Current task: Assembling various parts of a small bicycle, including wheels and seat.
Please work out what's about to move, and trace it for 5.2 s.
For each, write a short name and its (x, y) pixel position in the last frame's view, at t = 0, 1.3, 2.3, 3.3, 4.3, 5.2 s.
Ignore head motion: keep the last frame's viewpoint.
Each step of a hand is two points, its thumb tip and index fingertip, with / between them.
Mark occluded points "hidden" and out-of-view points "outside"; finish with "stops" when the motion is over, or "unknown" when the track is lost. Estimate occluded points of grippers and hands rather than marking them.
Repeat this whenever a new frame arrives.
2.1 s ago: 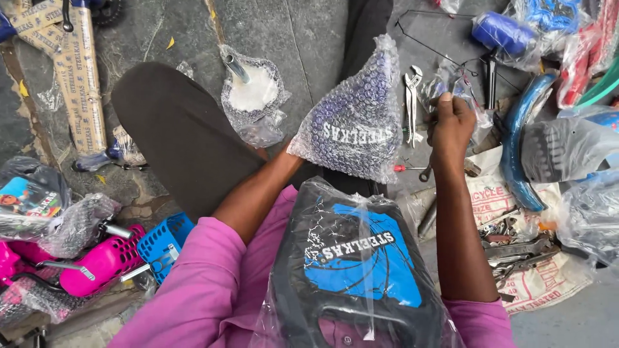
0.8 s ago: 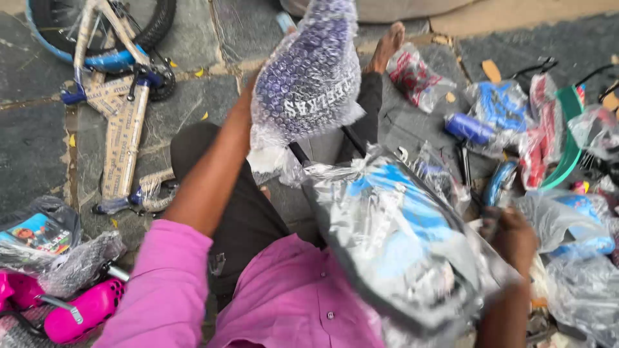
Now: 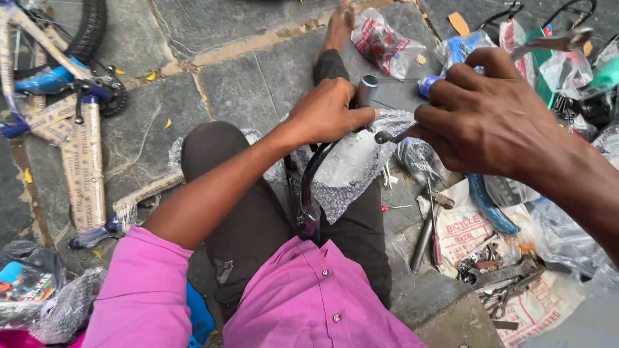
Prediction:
bubble-wrapped bicycle seat with blue and black backrest: (343, 164) (309, 122) (293, 91) (296, 92) (277, 80) (284, 92)
metal offset ring spanner: (484, 85) (365, 32) (320, 69) (361, 28) (324, 29) (339, 1)
left hand: (375, 115)/(348, 120) (324, 75)/(308, 77) (304, 45)/(289, 48) (303, 52)/(286, 65) (285, 46)/(267, 57) (296, 50)/(278, 60)
right hand: (415, 136)/(429, 115) (349, 76)/(350, 63) (333, 64)/(333, 56) (334, 66)/(340, 55) (315, 65)/(324, 55) (322, 58)/(328, 39)

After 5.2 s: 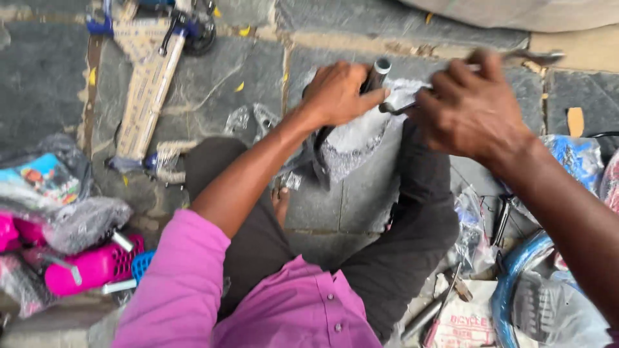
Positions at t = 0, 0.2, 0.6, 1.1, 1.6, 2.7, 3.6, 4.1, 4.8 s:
bubble-wrapped bicycle seat with blue and black backrest: (353, 130) (350, 130) (351, 121) (356, 128) (343, 119) (359, 137) (360, 139) (350, 128) (353, 125)
metal offset ring spanner: (469, 77) (450, 66) (414, 108) (465, 64) (455, 92) (479, 93) (416, 135) (452, 69) (441, 68)
left hand: (387, 94)/(362, 92) (382, 99)/(361, 99) (375, 94)/(352, 98) (387, 90)/(363, 94) (374, 80)/(347, 88) (387, 101)/(363, 103) (386, 97)/(361, 101) (382, 92)/(358, 99) (385, 85)/(362, 89)
right hand: (412, 119)/(430, 101) (418, 113)/(423, 98) (393, 113)/(407, 111) (428, 99)/(435, 81) (408, 111)/(430, 101) (428, 110)/(441, 95) (404, 128)/(416, 126) (427, 105)/(428, 79) (421, 97)/(428, 79)

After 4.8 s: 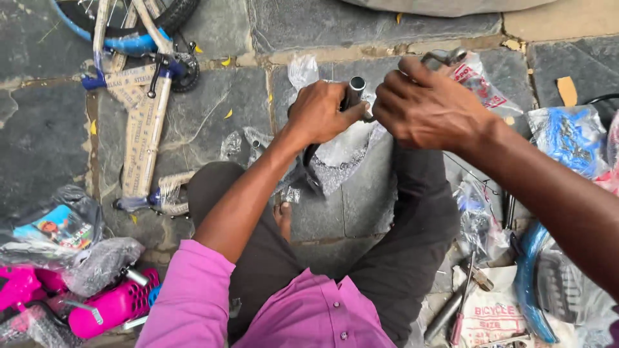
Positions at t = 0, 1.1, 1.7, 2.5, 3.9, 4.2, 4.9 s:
metal offset ring spanner: (416, 82) (440, 97) (406, 94) (413, 97) (414, 119) (449, 116) (415, 118)
left hand: (366, 103)/(345, 108) (359, 117)/(342, 122) (366, 117)/(345, 117) (368, 113)/(346, 112) (369, 114)/(347, 119) (362, 112)/(342, 114) (362, 113)/(341, 116)
right hand: (401, 111)/(405, 94) (400, 119)/(410, 105) (401, 133)/(404, 107) (397, 126)/(407, 109) (398, 123)/(411, 114) (401, 137)/(412, 123) (398, 119)/(415, 106)

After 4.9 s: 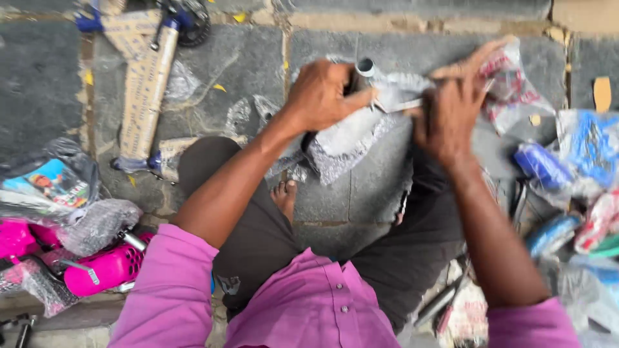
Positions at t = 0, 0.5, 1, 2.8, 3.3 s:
bubble-wrapped bicycle seat with blue and black backrest: (348, 128) (344, 130) (344, 110) outside hidden
metal offset ring spanner: (430, 100) (416, 64) (432, 74) hidden (463, 274)
left hand: (376, 93)/(352, 95) (377, 88)/(355, 90) (369, 81)/(345, 87) outside (118, 245)/(110, 235)
right hand: (412, 101)/(431, 87) (407, 106)/(411, 82) (405, 85)/(423, 70) unknown

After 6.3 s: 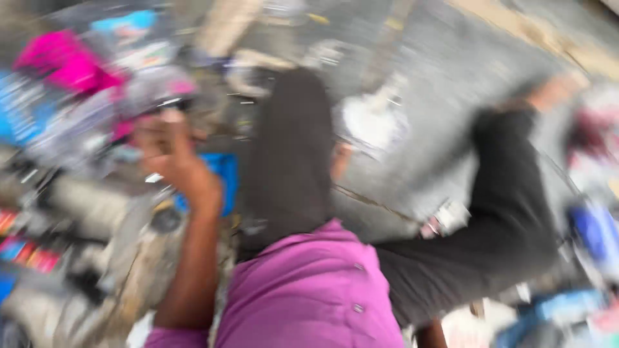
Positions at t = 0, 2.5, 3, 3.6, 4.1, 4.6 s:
clear plastic parts bag with red print: (565, 288) (565, 288) (565, 288) outside (478, 205) (449, 191)
left hand: (173, 115)/(174, 126) (320, 26)/(313, 24) unknown
right hand: (395, 347)/(402, 325) (443, 240)/(464, 230) (587, 342)/outside outside (583, 236)/(580, 235) (449, 191)/(458, 183)

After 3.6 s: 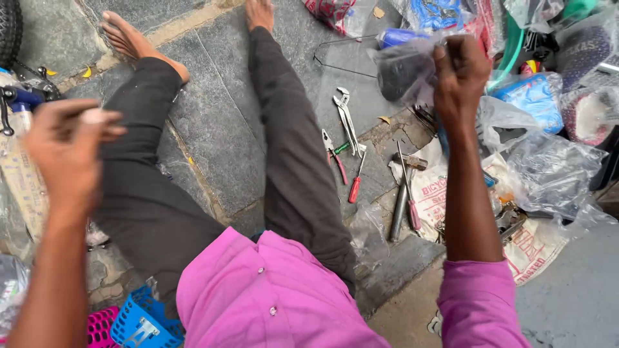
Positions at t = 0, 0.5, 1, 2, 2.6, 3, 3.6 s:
clear plastic parts bag with red print: (411, 70) (261, 146) (243, 154) (246, 148) (249, 164) (245, 165) (254, 148)
left hand: (96, 115)/(92, 108) (207, 148)/(214, 143) (223, 159)/(227, 152) (246, 149)/(249, 152) (252, 159)/(246, 162) (232, 152)/(235, 154) (234, 170)/(252, 169)
right hand: (439, 49)/(442, 53) (296, 99)/(296, 100) (234, 164)/(232, 155) (250, 149)/(256, 151) (254, 165)/(261, 162) (271, 144)/(272, 144) (285, 165)/(288, 175)

